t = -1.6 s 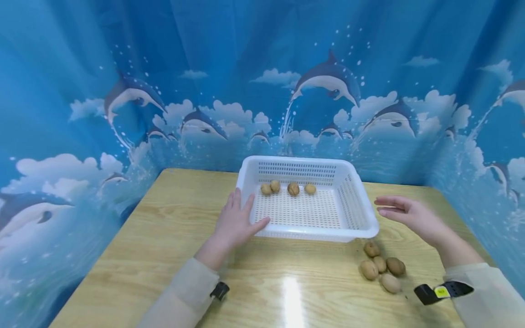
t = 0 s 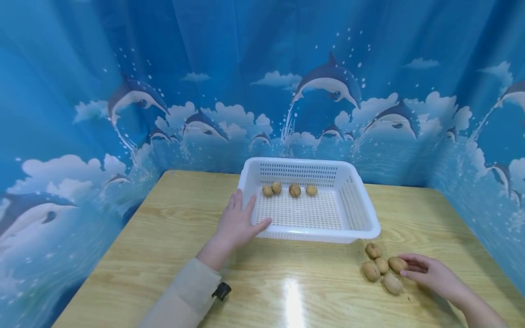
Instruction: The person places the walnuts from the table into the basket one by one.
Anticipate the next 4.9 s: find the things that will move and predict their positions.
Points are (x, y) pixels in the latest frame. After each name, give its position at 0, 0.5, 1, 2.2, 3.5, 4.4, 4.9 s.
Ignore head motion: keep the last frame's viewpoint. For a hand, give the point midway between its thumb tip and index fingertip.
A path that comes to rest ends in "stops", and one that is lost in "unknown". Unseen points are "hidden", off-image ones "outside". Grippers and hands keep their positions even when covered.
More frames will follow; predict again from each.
brown walnut: (398, 264) (400, 260) (403, 254) (386, 217) (348, 176) (321, 158) (311, 165)
right hand: (401, 264) (403, 260) (406, 255) (392, 218) (352, 175) (324, 158) (314, 164)

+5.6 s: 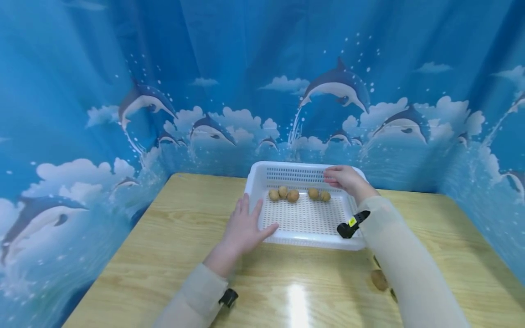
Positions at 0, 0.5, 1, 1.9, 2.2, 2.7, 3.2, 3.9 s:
brown walnut: (382, 259) (382, 259) (382, 259) (382, 259) (382, 259) (382, 257) (388, 259) (405, 242)
right hand: (325, 171) (342, 173) (370, 190) (406, 234) (398, 244) (381, 255) (388, 256) (407, 239)

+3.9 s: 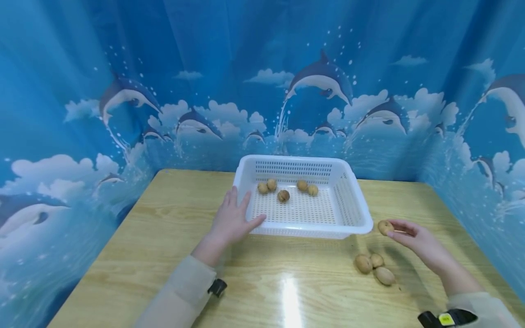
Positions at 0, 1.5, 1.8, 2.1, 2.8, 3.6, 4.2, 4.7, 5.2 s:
brown walnut: (386, 228) (333, 178) (319, 167) (308, 165) (292, 174) (281, 184) stops
right hand: (389, 226) (333, 175) (320, 166) (308, 164) (291, 175) (293, 170) (334, 178) (363, 201) (389, 236)

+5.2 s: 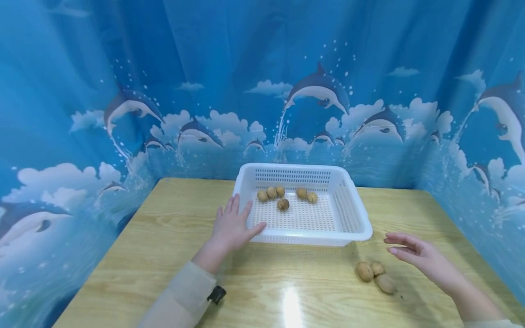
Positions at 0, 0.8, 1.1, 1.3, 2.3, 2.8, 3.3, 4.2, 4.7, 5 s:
pale oval walnut: (386, 283) (386, 283) (385, 282) (385, 281) (378, 237) (359, 223) (345, 211) (331, 195) (316, 186) (313, 182)
right hand: (389, 241) (388, 280) (386, 279) (384, 278) (377, 236) (358, 222) (345, 208) (329, 194) (313, 184) (310, 182)

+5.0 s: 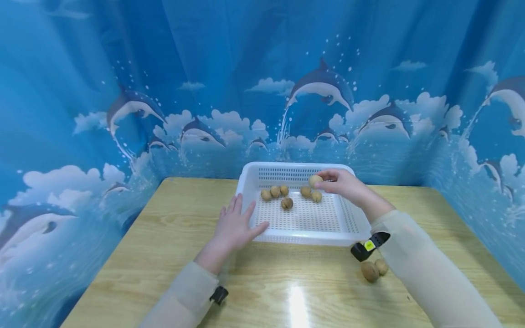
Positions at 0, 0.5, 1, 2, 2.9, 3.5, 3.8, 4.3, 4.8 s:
pale oval walnut: (316, 181) (307, 174) (301, 169) (297, 197) hidden hidden hidden hidden hidden
right hand: (313, 181) (305, 173) (300, 167) (302, 172) (339, 180) (368, 207) (384, 227) (386, 256) (381, 261)

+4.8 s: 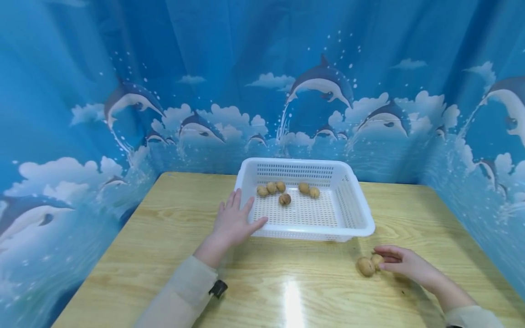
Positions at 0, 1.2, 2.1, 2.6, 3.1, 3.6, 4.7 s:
small tan walnut: (377, 261) (390, 243) (389, 214) (368, 201) (344, 186) (322, 173) (299, 171)
right hand: (377, 257) (390, 242) (390, 212) (368, 198) (343, 183) (321, 172) (298, 169)

